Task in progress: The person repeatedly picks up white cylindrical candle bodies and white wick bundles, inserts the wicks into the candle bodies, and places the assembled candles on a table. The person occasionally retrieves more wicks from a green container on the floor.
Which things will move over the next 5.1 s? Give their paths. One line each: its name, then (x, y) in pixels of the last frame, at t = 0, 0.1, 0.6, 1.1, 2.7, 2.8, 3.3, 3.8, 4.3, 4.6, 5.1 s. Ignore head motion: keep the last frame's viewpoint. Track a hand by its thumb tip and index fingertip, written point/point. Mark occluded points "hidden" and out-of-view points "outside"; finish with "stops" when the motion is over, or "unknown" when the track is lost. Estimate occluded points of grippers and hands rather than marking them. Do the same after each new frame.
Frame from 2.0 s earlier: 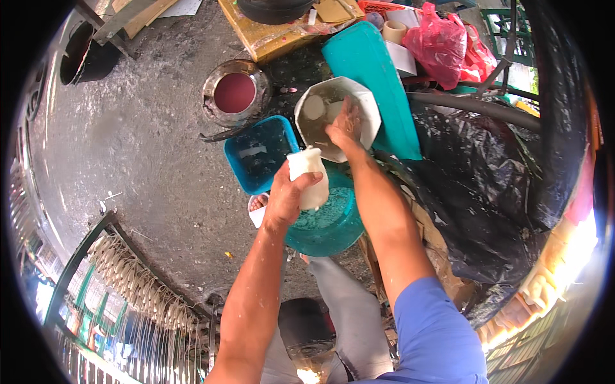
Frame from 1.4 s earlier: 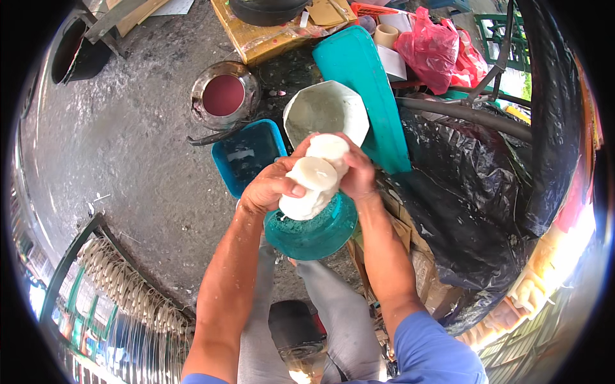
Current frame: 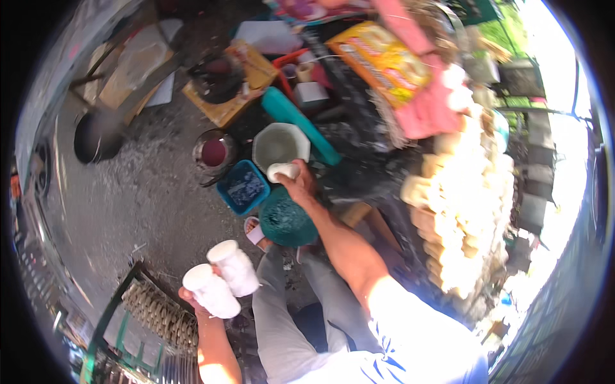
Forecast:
white rubber candle mold: (211, 291) (208, 303) (257, 369) (320, 341) (446, 337) (449, 336) (458, 340) (444, 296) (448, 291) stops
white rubber candle mold: (234, 268) (227, 276) (271, 324) (320, 313) hidden hidden (451, 326) (444, 316) (444, 315) (446, 313) (438, 305)
white rubber candle mold: (283, 172) (291, 192) (366, 304) (378, 346) (447, 312) (447, 312) (453, 313) stops
left hand: (177, 293)/(202, 268) (172, 308)/(198, 276) (213, 370)/(239, 317) (299, 338)/(299, 303) (437, 342)/(435, 320) (440, 342)/(438, 320) (449, 346)/(450, 320) (435, 297)/(436, 285) (430, 297)/(429, 286) (449, 316)/(443, 305) (440, 308)/(437, 300)
right hand: (278, 176)/(291, 165) (283, 198)/(299, 184) (361, 306)/(371, 301) (379, 342)/(381, 340) (440, 316)/(454, 309) (440, 317)/(455, 309) (447, 337)/(449, 315) (442, 319)/(450, 311) (454, 317)/(446, 310) (455, 315)/(447, 308) (441, 304)/(435, 301)

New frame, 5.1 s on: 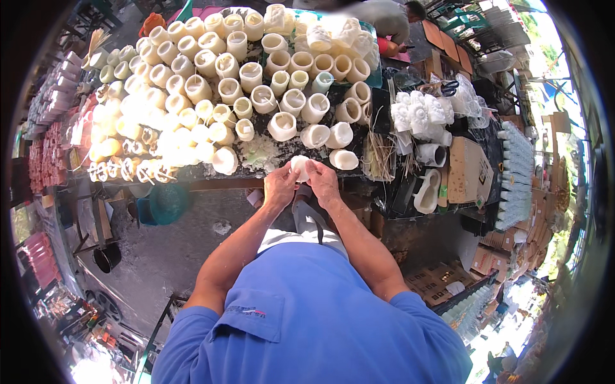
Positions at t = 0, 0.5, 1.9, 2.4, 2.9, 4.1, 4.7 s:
white rubber candle mold: (302, 168) (297, 169) (298, 168) (296, 169) (294, 175) (285, 174) (288, 175)
left hand: (296, 171)/(293, 165) (289, 170)/(290, 165) (287, 166)/(286, 167) (279, 161)/(274, 166) (279, 163)/(285, 163) (269, 162)/(277, 164) (269, 165)/(283, 164)
right hand: (307, 164)/(306, 164) (304, 173)/(305, 165) (311, 169)/(310, 167) (310, 169)/(306, 173) (309, 183)/(303, 173) (305, 166)/(294, 170) (304, 176)/(295, 169)

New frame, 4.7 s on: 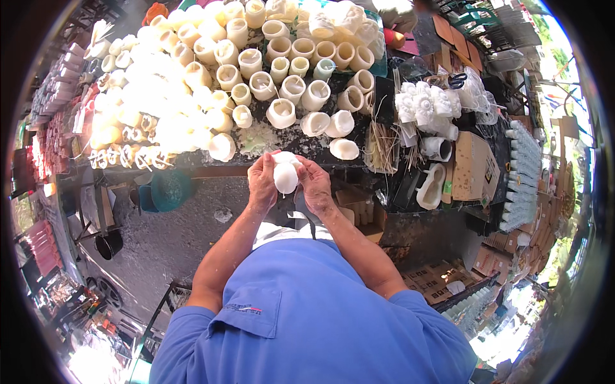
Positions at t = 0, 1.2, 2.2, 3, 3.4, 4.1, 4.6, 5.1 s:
white rubber candle mold: (285, 163) (294, 175) (268, 175) (249, 179) (254, 174) (255, 169) (253, 171) (262, 166)
white carved candle: (285, 180) hidden (328, 154) (266, 143) (331, 116) (395, 136) (472, 136) (461, 154)
left hand: (266, 153)/(281, 152) (274, 143)/(273, 154) (256, 146)/(261, 157) (245, 152)/(243, 156) (253, 151)/(247, 153) (258, 149)/(250, 147) (251, 153)/(243, 153) (259, 153)/(251, 152)
right hand: (301, 164)/(293, 158) (310, 154)/(298, 155) (324, 172)/(323, 140) (272, 166)/(276, 133) (329, 135)/(345, 106) (401, 133)/(403, 128) (477, 136)/(477, 132) (466, 155)/(466, 150)

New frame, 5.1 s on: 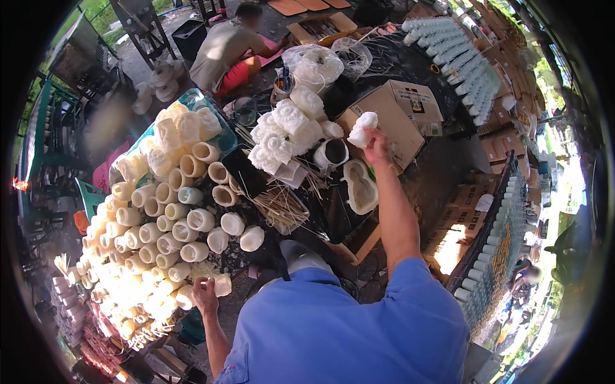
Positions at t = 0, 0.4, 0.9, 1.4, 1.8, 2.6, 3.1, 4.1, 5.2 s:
white rubber candle mold: (221, 285) (222, 285) (218, 288) (211, 288) (220, 239) (222, 289) (200, 326) (209, 352) (142, 169)
white carved candle: (362, 130) (357, 134) (370, 121) (347, 120) (337, 123) hidden hidden hidden hidden
left hand: (211, 279)/(207, 281) (213, 279)/(208, 280) (209, 282)/(204, 285) (203, 284)/(200, 286) (195, 237)/(195, 232) (220, 302)/(206, 290) (198, 330)/(198, 336) (212, 364)/(207, 352) (219, 319)/(214, 318)
right hand: (366, 127)/(365, 119) (356, 135)/(364, 122) (367, 121)/(380, 107) (344, 126)/(351, 103) (336, 122)/(346, 109) (217, 293)/(213, 283) (207, 328)/(202, 324) (218, 358)/(208, 347) (142, 174)/(137, 165)

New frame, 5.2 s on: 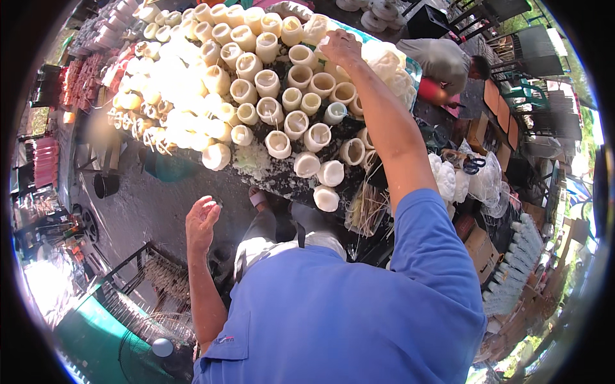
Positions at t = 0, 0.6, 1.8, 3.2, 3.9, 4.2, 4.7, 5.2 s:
white rubber candle mold: (327, 44) (351, 63) stops
white rubber candle mold: (326, 199) (317, 196) (295, 183) (293, 192) (297, 184) (291, 191) (295, 199) (294, 203)
left hand: (218, 206)/(213, 197) (304, 217)/(304, 190) (290, 179)/(292, 174) (284, 184)/(292, 179) (286, 173)/(283, 177) (280, 174)/(283, 180) (280, 185)/(291, 187) (285, 185)/(291, 193)
right hand: (326, 48)/(329, 37) (312, 205)/(329, 194) (306, 183)/(303, 185) (305, 196)/(300, 196) (309, 187)/(309, 189) (305, 197)/(307, 187) (304, 213)/(306, 194) (319, 202)/(306, 198)

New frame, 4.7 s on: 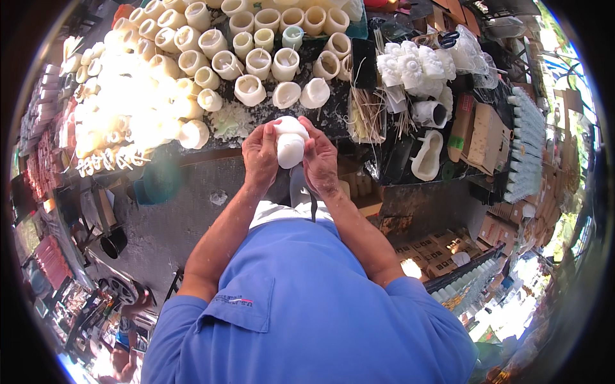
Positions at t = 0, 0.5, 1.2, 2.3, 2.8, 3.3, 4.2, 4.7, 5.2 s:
white rubber candle mold: outside outside outside outside (236, 143) (250, 144) hidden hidden hidden
white rubber candle mold: (290, 131) (292, 138) (292, 138) (239, 131) (236, 143) (248, 144) (311, 150) (275, 140) (182, 198)
white carved candle: (290, 152) (296, 158) hidden (311, 152) (295, 141) (462, 114) (465, 103) hidden hidden
left hand: (269, 125)/(281, 123) (274, 123)/(284, 130) (278, 115)/(288, 122) (237, 121)/(230, 124) (235, 138)/(225, 143) (247, 142)/(236, 147) (294, 141)/(300, 137) (267, 143)/(262, 142) (183, 200)/(176, 206)
right hand: (307, 138)/(300, 121) (316, 127)/(301, 128) (323, 119)/(304, 118) (310, 180)/(310, 139) (294, 157)/(297, 125) (452, 115)/(462, 114) (325, 152)/(308, 137) (273, 140)/(281, 130) (177, 205)/(181, 192)

